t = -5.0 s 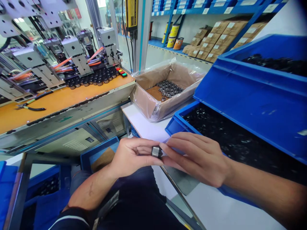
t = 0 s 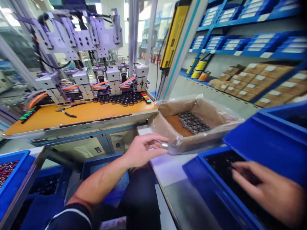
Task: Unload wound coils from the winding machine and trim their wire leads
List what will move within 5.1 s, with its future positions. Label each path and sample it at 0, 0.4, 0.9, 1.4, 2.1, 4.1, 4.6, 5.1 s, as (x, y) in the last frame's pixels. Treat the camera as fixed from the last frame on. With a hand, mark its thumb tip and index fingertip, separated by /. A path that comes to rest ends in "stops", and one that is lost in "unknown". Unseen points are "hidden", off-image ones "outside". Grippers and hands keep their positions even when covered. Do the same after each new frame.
silver metal stator core: (164, 145) (159, 179) (171, 187) (175, 191) (175, 192) (156, 185) (145, 176) (151, 173)
black plastic end cap: hidden (179, 192) (183, 195) (182, 196) (182, 196) hidden (142, 174) (148, 172)
left hand: (170, 153)/(171, 142) (164, 196)/(165, 171) (178, 208)/(178, 182) (184, 214)/(181, 183) (185, 216)/(181, 184) (158, 195)/(159, 181) (152, 200)/(153, 171) (160, 190)/(157, 168)

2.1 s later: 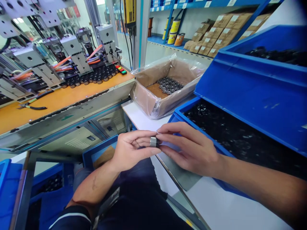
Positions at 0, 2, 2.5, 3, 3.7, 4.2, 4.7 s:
silver metal stator core: (153, 142) (137, 143) (128, 140) (132, 135) (156, 143) (156, 146) (162, 150)
black plastic end cap: (158, 142) hidden (125, 140) (129, 136) hidden hidden hidden
black plastic end cap: hidden hidden hidden (173, 118) (161, 142) (161, 147) (163, 146)
left hand: (161, 155)/(157, 134) (139, 149)/(139, 139) (135, 154)/(135, 134) (139, 144)/(137, 130) (165, 156)/(161, 135) (164, 161)/(161, 139) (172, 162)/(165, 143)

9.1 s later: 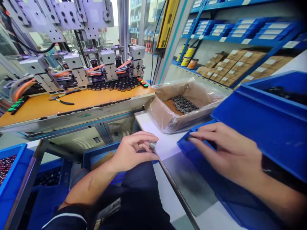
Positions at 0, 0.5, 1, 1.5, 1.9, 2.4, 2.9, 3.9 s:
silver metal stator core: (153, 146) (174, 156) (176, 158) (176, 157) (176, 156) (176, 157) (177, 157) (177, 159)
black plastic end cap: (189, 137) (180, 159) (182, 160) (182, 158) (182, 158) (181, 158) (183, 159) (182, 162)
left hand: (160, 160)/(158, 144) (180, 170)/(178, 152) (186, 175)/(180, 153) (186, 172)/(180, 151) (187, 173)/(180, 152) (187, 172)/(182, 152) (186, 173)/(182, 152) (188, 175)/(184, 154)
right hand: (193, 138)/(191, 137) (184, 159)/(183, 158) (186, 160)/(182, 157) (185, 161)/(182, 154) (184, 161)/(182, 155) (184, 160)/(181, 155) (184, 164)/(181, 155) (185, 164)/(183, 160)

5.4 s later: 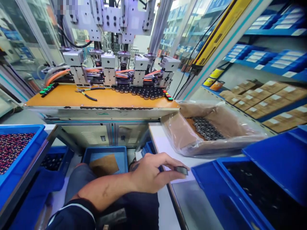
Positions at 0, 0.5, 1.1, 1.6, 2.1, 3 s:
silver metal stator core: (182, 171) (172, 165) (193, 178) (205, 185) (208, 190) (220, 206)
black plastic end cap: hidden (168, 163) (189, 176) (200, 183) hidden hidden
black plastic end cap: hidden hidden (213, 186) (214, 189) (218, 196) (221, 202)
left hand: (190, 182)/(185, 171) (184, 185)/(178, 163) (207, 201)/(201, 176) (216, 211)/(210, 180) (220, 218)/(216, 185) (220, 220)/(234, 202)

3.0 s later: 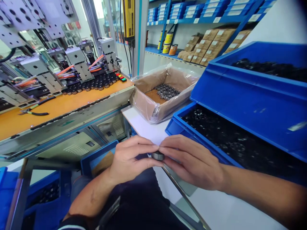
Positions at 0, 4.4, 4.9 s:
silver metal stator core: hidden (163, 96) (137, 138)
left hand: (163, 166)/(162, 149) (170, 99)/(169, 88) (142, 146)/(141, 134)

